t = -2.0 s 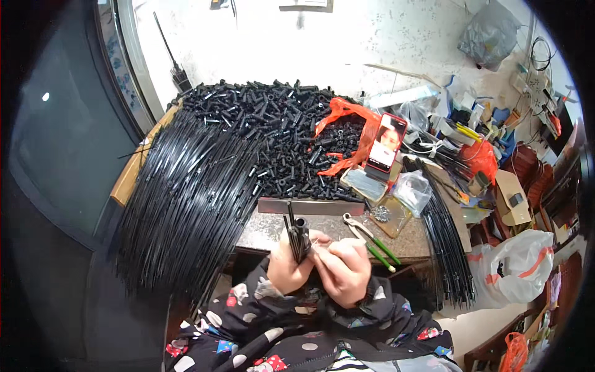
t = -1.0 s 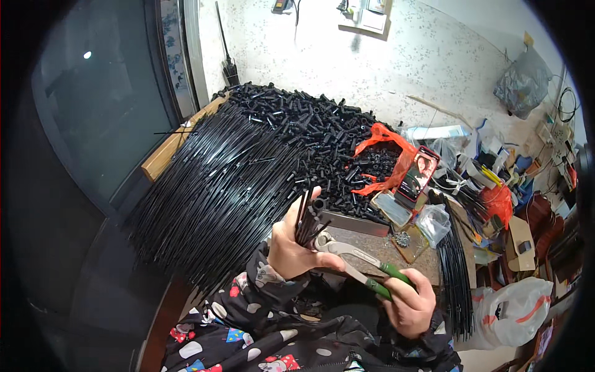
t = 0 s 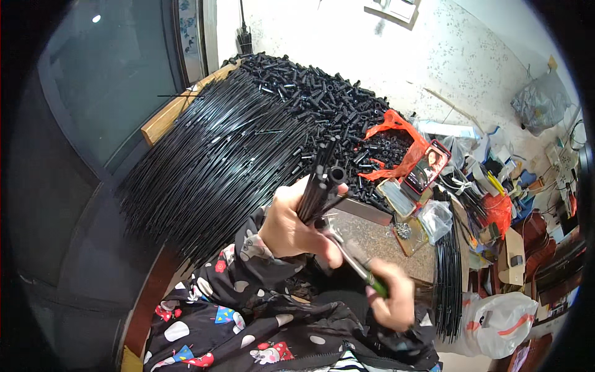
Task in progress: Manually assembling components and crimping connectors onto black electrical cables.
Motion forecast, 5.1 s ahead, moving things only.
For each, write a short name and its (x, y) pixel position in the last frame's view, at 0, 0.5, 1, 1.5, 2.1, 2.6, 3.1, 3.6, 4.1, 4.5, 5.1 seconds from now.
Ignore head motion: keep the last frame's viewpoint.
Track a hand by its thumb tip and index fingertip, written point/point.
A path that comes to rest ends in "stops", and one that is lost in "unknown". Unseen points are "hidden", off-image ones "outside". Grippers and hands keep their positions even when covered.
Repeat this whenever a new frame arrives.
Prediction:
green-handled pincers: (358, 265) (344, 276) (350, 271) (364, 251) (381, 245) (357, 262) (367, 256) (370, 255) (358, 278) (366, 247) (392, 218)
black rod bundle with tubular connector: (319, 191) (324, 193) (319, 197) (322, 196) (316, 185) (328, 205) (324, 207) (332, 208) (337, 207) (326, 211) (332, 213)
left hand: (343, 258)/(340, 178) (347, 258)/(345, 198) (358, 239)/(352, 201) (345, 225)/(338, 199) (323, 219)/(328, 215) (354, 222)/(345, 208) (354, 254)/(343, 209) (357, 267)/(344, 211) (372, 256)/(350, 230) (355, 235)/(346, 212) (359, 235)/(352, 210)
right hand: (369, 289)/(373, 266) (339, 304)/(334, 281) (334, 294)/(334, 281) (360, 290)/(364, 273) (409, 274)/(415, 263) (358, 287)/(368, 254) (374, 277)/(390, 251) (383, 265)/(397, 247) (356, 305)/(340, 279) (347, 273)/(349, 271) (404, 233)/(403, 225)

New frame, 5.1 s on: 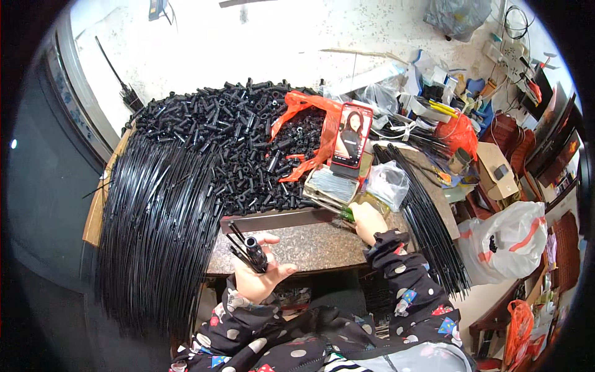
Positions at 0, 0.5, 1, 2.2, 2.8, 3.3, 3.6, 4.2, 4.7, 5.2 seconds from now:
green-handled pincers: (335, 209) (353, 190) (330, 206) (367, 284) (293, 309) (308, 303) (298, 309) (307, 268) (339, 244) (338, 248)
black rod bundle with tubular connector: (251, 253) (272, 274) (261, 284) (285, 279) (230, 262) (253, 265) (236, 264) (232, 266) (202, 301) (359, 283)
left hand: (290, 261)/(272, 238) (309, 288)/(293, 271) (300, 299)/(284, 283) (314, 288)/(281, 250) (275, 293)/(261, 259) (286, 280)/(268, 274) (286, 280)/(266, 269) (271, 282)/(254, 254) (87, 272)/(106, 279) (293, 287)/(308, 305)
right hand: (358, 216)/(353, 209) (363, 211)/(366, 202) (356, 213)/(356, 210) (297, 296)/(312, 281) (310, 330)/(299, 321) (324, 326)/(321, 319) (315, 322)/(299, 300) (324, 294)/(320, 274) (349, 261)/(359, 244) (457, 280)/(427, 258)

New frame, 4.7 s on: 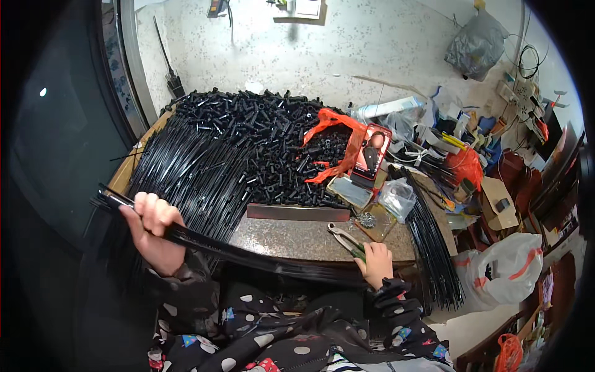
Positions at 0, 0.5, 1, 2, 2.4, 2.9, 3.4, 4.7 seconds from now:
black rod bundle with tubular connector: (232, 255) (364, 278) (321, 263) (340, 240) (340, 241) (290, 287) (300, 283) (317, 279)
small black plastic cap connector: hidden hidden hidden hidden (313, 173) (300, 251) (312, 261) (319, 253)
left hand: (125, 205)/(142, 217) (298, 285)/(309, 304) (326, 252)/(323, 240) (323, 157)/(326, 155) (306, 170)/(313, 167) (289, 250)/(299, 241) (299, 262)/(310, 255) (326, 260)/(319, 244)
right hand: (356, 260)/(366, 246) (452, 259)/(427, 241) (334, 249)/(334, 239) (357, 229)/(353, 222) (359, 226)/(355, 224) (309, 260)/(312, 249) (318, 266)/(309, 249) (327, 260)/(329, 256)

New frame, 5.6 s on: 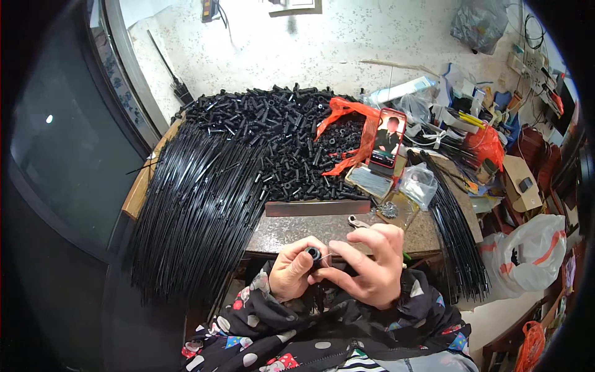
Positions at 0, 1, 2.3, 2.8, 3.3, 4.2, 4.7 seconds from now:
green-handled pincers: (364, 229) (354, 237) (335, 260) (341, 256) (343, 258) (347, 240) (370, 212)
black rod bundle with tubular connector: (317, 286) (297, 266) (287, 260) (284, 250) (287, 253) (293, 248) (303, 244)
small black plastic cap connector: (313, 255) (299, 231) (275, 237) (276, 237) (281, 240) (288, 239) (300, 237)
left hand: (300, 255)/(325, 255) (291, 213)/(317, 213) (313, 249)/(298, 226) (317, 263)/(299, 225) (321, 267)/(307, 228) (323, 243)/(311, 217) (335, 246)/(321, 216)
right hand: (327, 272)/(340, 245) (364, 278)/(362, 268) (352, 279)/(358, 246) (360, 278)/(362, 247) (359, 271)/(363, 247) (348, 266)/(351, 263) (392, 218)/(389, 211)

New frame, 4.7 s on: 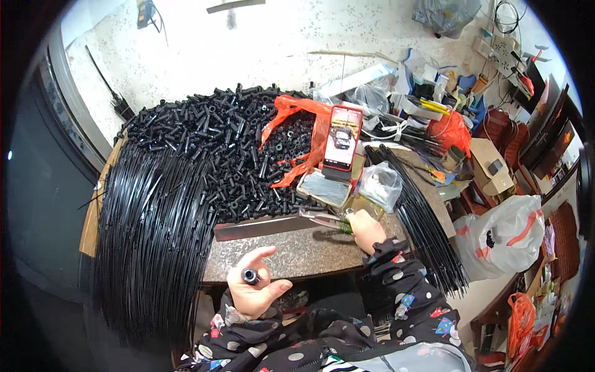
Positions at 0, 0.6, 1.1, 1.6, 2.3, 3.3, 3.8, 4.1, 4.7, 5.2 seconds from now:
green-handled pincers: (329, 220) (338, 199) (328, 219) (349, 198) (353, 252) (306, 314) (297, 308) (301, 310) (296, 311) (312, 249)
black rod bundle with tubular connector: (255, 284) (263, 300) (265, 305) (277, 296) (288, 300) (250, 297) (241, 292) (240, 300) (238, 303) (214, 310)
small black plastic cap connector: (250, 276) (260, 293) (263, 299) (274, 290) (284, 292) (245, 288) (235, 283) (234, 292) (233, 295) (209, 302)
left hand: (290, 283)/(271, 248) (299, 301)/(286, 272) (302, 307)/(290, 280) (309, 300)/(301, 276) (320, 300)/(293, 258) (282, 296)/(270, 273) (272, 284)/(260, 264) (268, 289)/(255, 265) (268, 289)/(256, 271) (224, 297)/(237, 280)
right hand: (354, 225)/(350, 219) (357, 220)/(359, 209) (354, 224)/(352, 219) (362, 218)/(364, 208) (298, 293)/(312, 282) (320, 333)/(300, 314) (307, 329)/(291, 306) (305, 330)/(289, 305) (304, 327)/(285, 303) (322, 264)/(334, 254)

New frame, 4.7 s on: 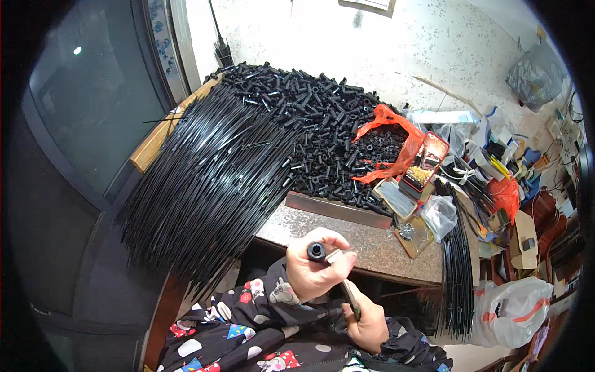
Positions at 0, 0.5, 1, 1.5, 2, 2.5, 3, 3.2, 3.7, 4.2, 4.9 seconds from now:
green-handled pincers: (349, 290) (366, 247) (378, 253) (378, 253) (378, 253) (378, 253) (378, 253) (376, 249) (371, 246) (389, 248) (403, 263)
black rod bundle with tubular connector: (318, 260) (296, 258) (327, 260) (462, 256) hidden hidden hidden hidden hidden hidden hidden
small black plastic cap connector: (317, 251) (295, 249) (193, 168) hidden hidden hidden hidden hidden hidden hidden hidden
bunch of thin black rods: hidden hidden hidden hidden hidden hidden (215, 143) (220, 142) (224, 136) (305, 58) (353, 150)
left hand: (355, 255)/(348, 237) (317, 248)/(326, 239) (188, 172)/(249, 113) (307, 239)/(314, 235) (200, 180)/(194, 173) (184, 171)/(179, 170) (191, 171)/(180, 167) (199, 174)/(185, 167) (208, 166)/(200, 166) (307, 76)/(301, 84) (362, 169)/(367, 162)
right hand: (346, 309)/(346, 279) (369, 264)/(383, 259) (356, 303)/(368, 264) (476, 265)/(483, 255) (463, 261)/(476, 254) (458, 274)/(471, 263) (393, 300)/(399, 280) (373, 267)/(377, 256) (372, 258)/(371, 247) (380, 260)/(381, 247) (327, 250)/(348, 218)

